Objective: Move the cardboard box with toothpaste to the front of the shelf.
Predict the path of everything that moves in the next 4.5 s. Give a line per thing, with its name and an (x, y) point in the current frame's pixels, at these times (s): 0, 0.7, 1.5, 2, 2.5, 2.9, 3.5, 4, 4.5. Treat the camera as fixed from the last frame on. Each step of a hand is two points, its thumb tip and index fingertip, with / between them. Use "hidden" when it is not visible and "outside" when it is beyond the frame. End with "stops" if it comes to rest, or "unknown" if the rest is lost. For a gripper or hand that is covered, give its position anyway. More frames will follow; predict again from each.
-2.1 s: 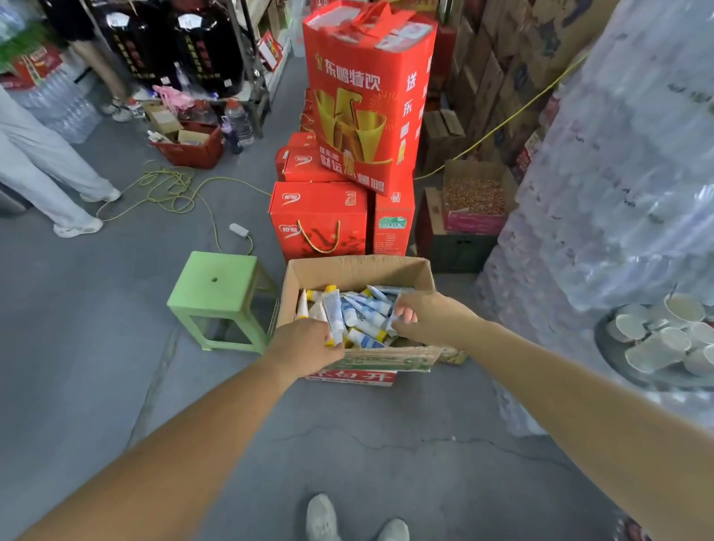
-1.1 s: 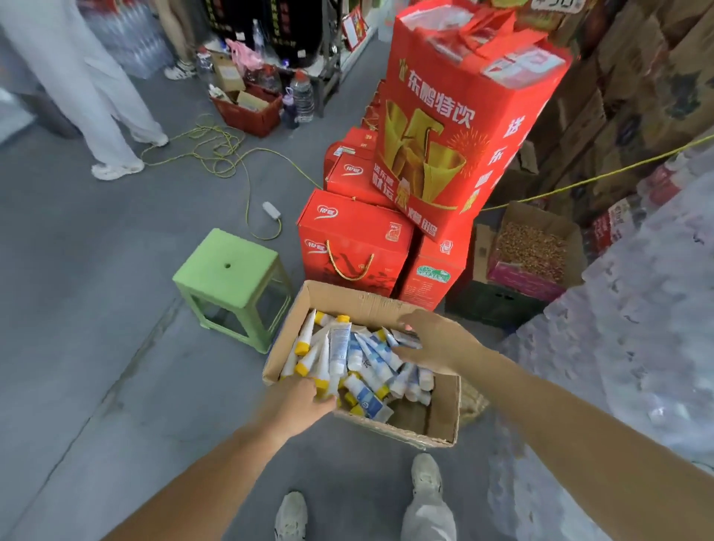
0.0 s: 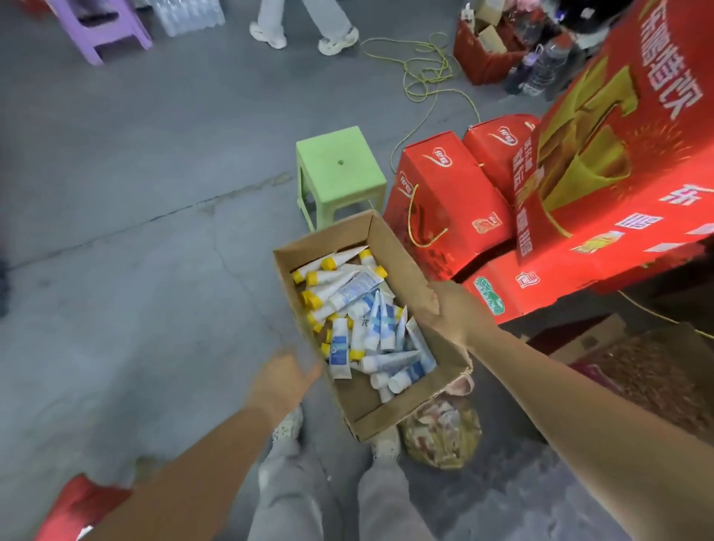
open cardboard box of toothpaste tubes: (370, 323) (374, 317) (371, 319) (333, 341) (160, 344) (16, 293) outside outside outside
left hand: (321, 357)/(299, 360) (325, 343)/(292, 309) (312, 345)/(284, 316) (252, 368)/(223, 333) (71, 393)/(48, 358) outside outside outside outside
right hand: (421, 311)/(430, 288) (420, 296)/(419, 257) (420, 295)/(415, 265) (386, 305)/(376, 269) (228, 292)/(218, 261) (96, 232)/(91, 204) (0, 127)/outside outside outside

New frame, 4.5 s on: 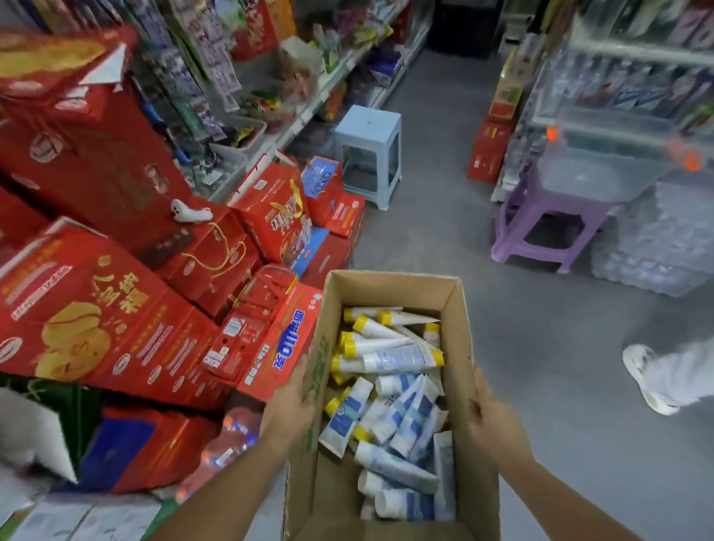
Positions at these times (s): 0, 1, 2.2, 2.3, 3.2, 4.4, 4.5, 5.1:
open cardboard box of toothpaste tubes: (393, 411) (409, 178) (407, 83) (404, 81) (387, 79) (380, 86) (380, 87) (376, 93)
left hand: (310, 394)/(305, 350) (359, 166)/(354, 148) (372, 89)/(359, 78) (370, 88)/(356, 75) (363, 84)/(349, 83) (360, 91)/(345, 85) (360, 91)/(345, 86) (362, 97)/(346, 94)
right hand: (474, 406)/(480, 362) (461, 161)/(466, 140) (437, 56)/(432, 41) (434, 55)/(428, 41) (404, 52)/(391, 41) (392, 62)/(379, 52) (392, 62)/(379, 54) (387, 67)/(376, 58)

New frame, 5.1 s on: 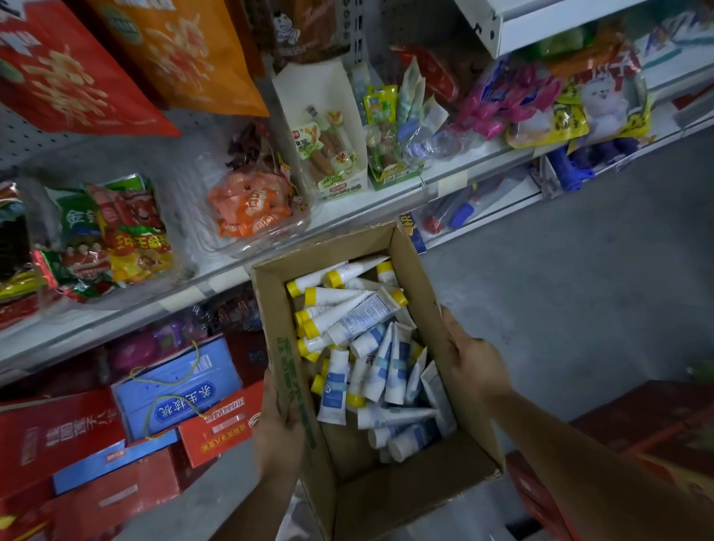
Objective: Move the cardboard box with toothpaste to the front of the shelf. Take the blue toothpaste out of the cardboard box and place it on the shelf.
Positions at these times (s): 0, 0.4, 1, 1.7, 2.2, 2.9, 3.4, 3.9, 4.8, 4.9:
blue and white toothpaste tube: (379, 364) (379, 364) (379, 364) (379, 364) (379, 364) (379, 364) (383, 360) (370, 372) (363, 381) (356, 374)
blue and white toothpaste tube: (398, 364) (398, 364) (398, 364) (398, 364) (398, 364) (398, 364) (397, 374) (388, 359) (403, 350) (405, 338)
left hand: (296, 404)/(270, 366) (303, 399)/(285, 368) (308, 422)/(287, 390) (315, 430)/(281, 397) (342, 401)/(336, 360) (371, 384)/(369, 368) (385, 379)/(376, 364) (383, 380)/(375, 359) (368, 400)/(345, 359) (364, 396)/(342, 354)
right hand: (452, 343)/(449, 298) (455, 346)/(450, 302) (455, 348)/(440, 328) (460, 345)/(448, 325) (411, 347)/(408, 341) (411, 350)/(409, 355) (397, 369)/(407, 358) (381, 369)/(386, 347) (406, 342)/(399, 314) (407, 331)/(403, 301)

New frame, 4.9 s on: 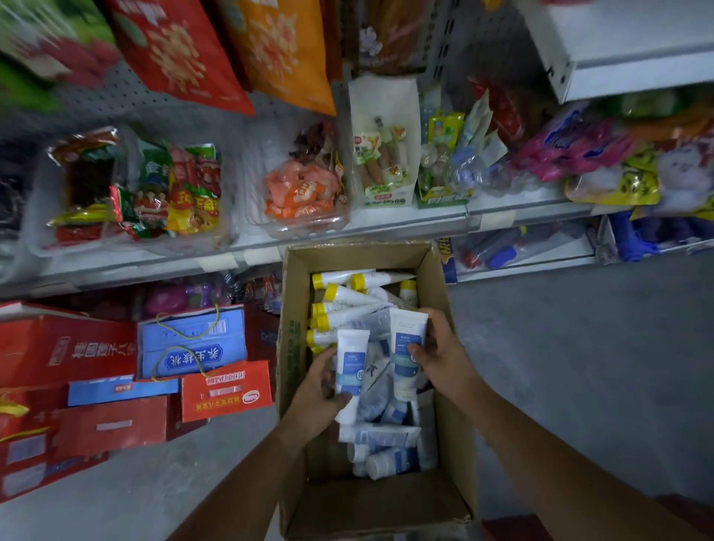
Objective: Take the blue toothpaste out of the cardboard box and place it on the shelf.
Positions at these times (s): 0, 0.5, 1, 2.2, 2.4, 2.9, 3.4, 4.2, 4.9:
blue and white toothpaste tube: (350, 374) (332, 241) hidden hidden hidden hidden hidden outside outside
blue and white toothpaste tube: (406, 352) (467, 208) hidden hidden hidden hidden hidden hidden outside
left hand: (351, 397)/(342, 351) (336, 287)/(308, 213) unknown
right hand: (410, 347)/(413, 316) (472, 198)/(485, 137) unknown

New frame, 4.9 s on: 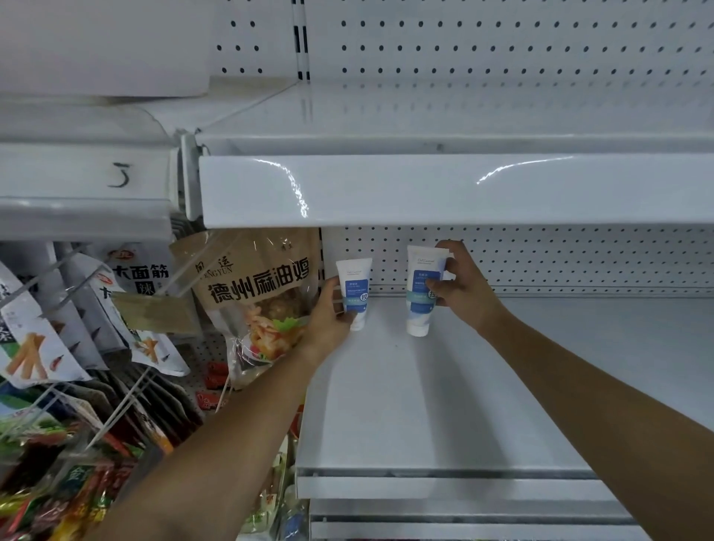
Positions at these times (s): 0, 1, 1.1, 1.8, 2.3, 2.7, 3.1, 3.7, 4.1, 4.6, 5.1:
left hand: (356, 312)/(348, 282) (428, 332)/(408, 303) (431, 326)/(412, 298) (419, 319)/(408, 297) (416, 318)/(403, 298) (415, 320)/(402, 298) (420, 323)/(400, 302) (405, 340)/(388, 330) (385, 349)/(368, 331) (269, 438)/(252, 425) outside
right hand: (431, 284)/(432, 254) (429, 279)/(433, 250) (429, 280)/(431, 253) (425, 280)/(424, 260) (419, 281)/(418, 261) (419, 281)/(419, 261) (434, 306)/(445, 284) (467, 329)/(472, 310) (463, 349)/(463, 324) (349, 390)/(345, 359) outside/(49, 531)

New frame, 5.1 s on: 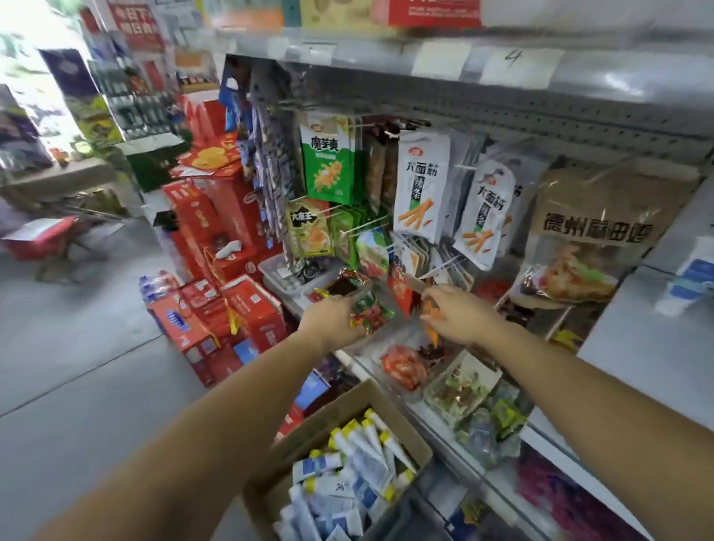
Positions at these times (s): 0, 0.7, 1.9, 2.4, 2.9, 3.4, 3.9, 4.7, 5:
blue and white toothpaste tube: hidden (315, 516) (315, 516) (315, 494) (314, 427) (324, 375) (356, 340) (480, 318) (541, 320)
blue and white toothpaste tube: hidden hidden (333, 524) (342, 488) (358, 420) (369, 389) (397, 360) (537, 348) (631, 359)
left hand: (362, 324)/(354, 306) (303, 430)/(297, 416) (290, 532)/(311, 513) (304, 504)/(313, 470) (316, 434)/(309, 425) (326, 373)/(328, 373) (357, 342)/(360, 337) (486, 327)/(487, 309) (555, 331)/(549, 304)
right hand: (419, 314)/(423, 295) (336, 417)/(340, 401) (341, 527)/(342, 515) (346, 489)/(354, 488) (357, 413)/(358, 409) (369, 385)/(370, 370) (396, 361)/(399, 341) (536, 349)/(539, 327) (636, 359)/(638, 330)

